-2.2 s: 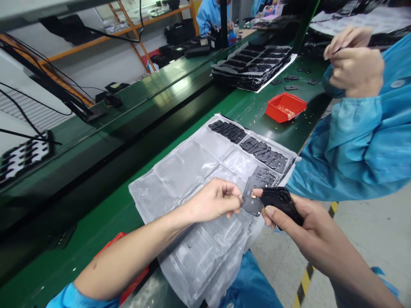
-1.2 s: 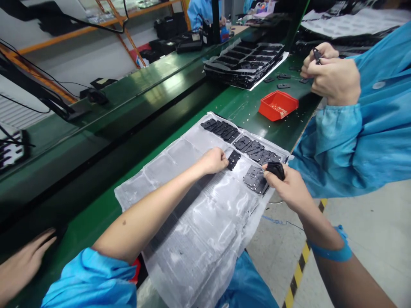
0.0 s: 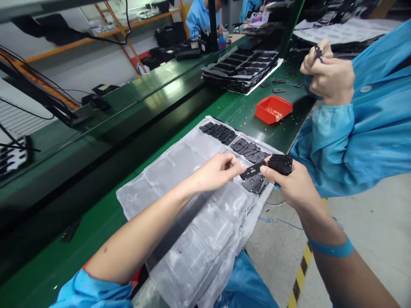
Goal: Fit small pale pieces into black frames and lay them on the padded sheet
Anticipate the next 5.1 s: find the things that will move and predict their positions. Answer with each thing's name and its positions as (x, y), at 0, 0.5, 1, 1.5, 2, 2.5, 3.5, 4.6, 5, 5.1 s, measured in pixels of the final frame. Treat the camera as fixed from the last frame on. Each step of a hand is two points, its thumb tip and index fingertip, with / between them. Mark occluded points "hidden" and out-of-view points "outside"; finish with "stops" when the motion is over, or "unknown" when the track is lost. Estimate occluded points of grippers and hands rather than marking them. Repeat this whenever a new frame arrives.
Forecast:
stack of black frames: (280, 163) (272, 166) (264, 168) (261, 173) (254, 178) (263, 186) (276, 198) (268, 174) (265, 174) (264, 173)
black plastic frame: (252, 171) (245, 183) (240, 188) (240, 196) (237, 205) (239, 170) hidden hidden hidden hidden
left hand: (243, 170)/(238, 175) (238, 185)/(232, 192) (226, 196)/(227, 197) (224, 207)/(224, 211) (222, 217)/(218, 219) (235, 176)/(230, 181) (229, 164)/(228, 159) (256, 165)/(240, 163) (244, 174)/(236, 167) (245, 169)/(237, 164)
right hand: (259, 168)/(264, 163) (252, 174)/(255, 169) (243, 178)/(248, 177) (243, 185)/(247, 184) (239, 193)/(244, 193) unknown

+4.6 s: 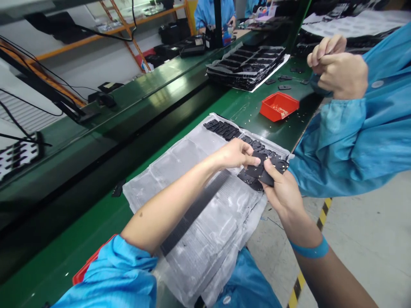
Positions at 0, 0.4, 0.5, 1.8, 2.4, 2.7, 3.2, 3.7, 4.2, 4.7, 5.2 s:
stack of black frames: (273, 170) (271, 171) (269, 171) (265, 163) (248, 151) (257, 156) (242, 158) (244, 167) (244, 167) (244, 167) hidden
left hand: (261, 162)/(245, 160) (248, 171)/(240, 163) (250, 166)/(242, 161) (241, 159)/(233, 159) (240, 152)/(234, 153) (235, 162)/(229, 158) (236, 154)/(231, 152) (239, 162)/(240, 155) (240, 190)/(249, 167) (112, 200)/(132, 184) outside
right hand: (265, 159)/(266, 158) (273, 170)/(272, 163) (269, 168)/(270, 162) (261, 158)/(259, 154) (247, 146)/(245, 148) (255, 147)/(252, 149) (243, 150)/(246, 142) (244, 191)/(243, 176) (250, 195)/(249, 179) (207, 268)/(202, 273) unknown

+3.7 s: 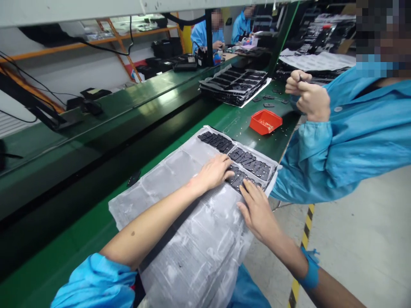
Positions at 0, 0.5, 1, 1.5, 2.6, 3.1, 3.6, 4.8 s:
left hand: (233, 174)/(233, 167) (235, 201)/(242, 178) (107, 221)/(127, 202) outside outside outside outside unknown
right hand: (238, 202)/(237, 187) (244, 206)/(243, 189) (209, 288)/(203, 295) unknown

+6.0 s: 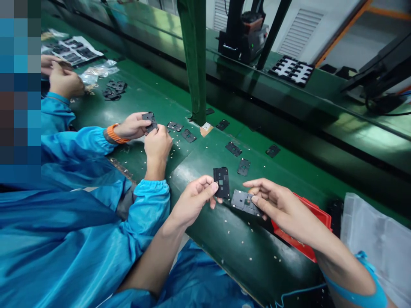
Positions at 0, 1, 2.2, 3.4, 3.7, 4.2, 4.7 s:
small bunch of black frames: (222, 183) (229, 204) (214, 178) outside outside outside outside
black plastic frame: (234, 149) (234, 149) (232, 148) outside outside outside hidden
left hand: (222, 184)/(217, 191) (235, 210)/(233, 205) (220, 174)/(209, 163) outside outside outside outside
right hand: (250, 195)/(243, 189) (246, 175)/(239, 162) (231, 151)/(235, 146) outside outside outside outside

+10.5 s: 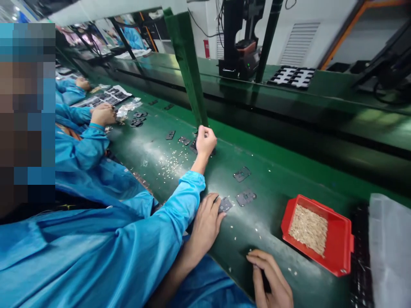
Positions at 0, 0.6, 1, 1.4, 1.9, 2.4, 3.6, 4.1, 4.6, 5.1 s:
black plastic frame: hidden (217, 208) (221, 204) (281, 277) (310, 285) (320, 253) (359, 274) stops
right hand: (258, 267)/(248, 262) (260, 278)/(291, 258) (236, 236)/(247, 216) (308, 300)/(302, 268) (322, 303)/(342, 287) (373, 282)/(362, 251) (392, 301)/(388, 284) (396, 294)/(386, 285) (394, 298)/(394, 288) (394, 296)/(386, 286)

